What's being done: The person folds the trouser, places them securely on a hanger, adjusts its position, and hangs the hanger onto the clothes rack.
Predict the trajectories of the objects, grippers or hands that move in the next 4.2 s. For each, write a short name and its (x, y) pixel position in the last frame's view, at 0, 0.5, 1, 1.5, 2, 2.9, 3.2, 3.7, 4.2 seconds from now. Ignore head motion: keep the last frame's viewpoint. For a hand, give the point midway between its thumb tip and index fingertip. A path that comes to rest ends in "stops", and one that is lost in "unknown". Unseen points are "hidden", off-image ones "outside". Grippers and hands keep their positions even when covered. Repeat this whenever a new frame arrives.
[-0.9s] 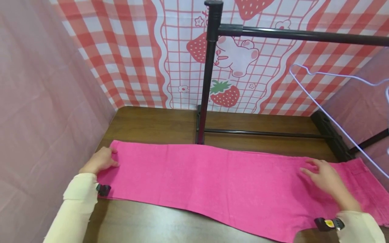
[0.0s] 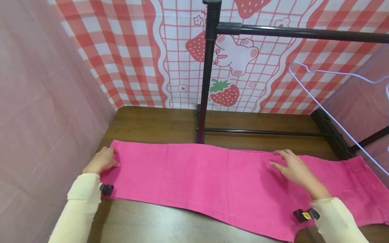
pink trousers: (242, 187) (242, 187) (241, 188) (241, 188) (241, 191) (242, 193) (243, 194) (246, 195) (249, 196)
left hand: (122, 159) (122, 159) (119, 154) (113, 162) (118, 162) (135, 149) (146, 148) (166, 150) (189, 160)
right hand: (273, 158) (259, 158) (243, 163) (233, 166) (227, 170) (227, 171) (227, 170) (230, 168) (231, 165)

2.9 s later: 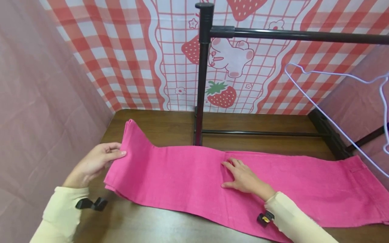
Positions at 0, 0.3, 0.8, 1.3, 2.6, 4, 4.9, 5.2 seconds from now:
pink trousers: (239, 194) (241, 195) (244, 196) (247, 197) (247, 196) (244, 198) (243, 190) (242, 190)
left hand: (132, 152) (143, 151) (163, 152) (186, 162) (217, 175) (217, 179) (213, 186) (216, 189)
right hand: (225, 173) (225, 171) (228, 169) (228, 166) (219, 155) (216, 163) (222, 151) (224, 146)

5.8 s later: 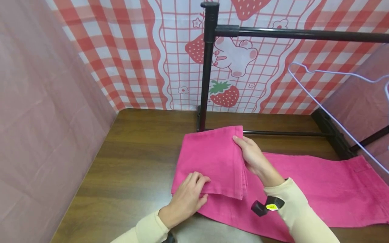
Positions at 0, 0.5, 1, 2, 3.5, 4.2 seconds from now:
pink trousers: (252, 189) (252, 189) (255, 189) (254, 188) (242, 166) (249, 166)
left hand: (212, 187) (206, 189) (192, 184) (171, 168) (119, 148) (133, 161)
right hand: (233, 138) (234, 139) (231, 146) (231, 155) (172, 155) (193, 149)

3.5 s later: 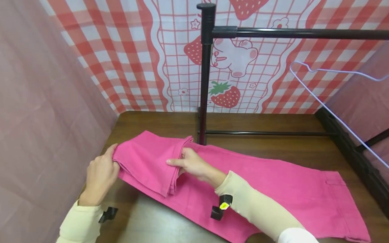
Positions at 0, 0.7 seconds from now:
left hand: (119, 152) (133, 164)
right hand: (172, 157) (193, 151)

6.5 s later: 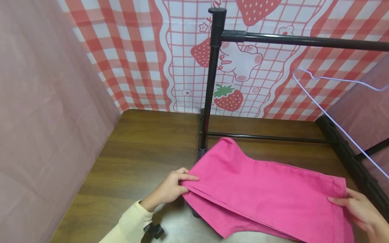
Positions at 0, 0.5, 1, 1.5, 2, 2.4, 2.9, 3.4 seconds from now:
pink trousers: (264, 196) (254, 186) (231, 183) (226, 185) (224, 186) (224, 186) (224, 185) (222, 182)
left hand: (197, 184) (186, 188) (163, 188) (163, 195) (165, 185) (167, 172) (176, 162) (167, 169)

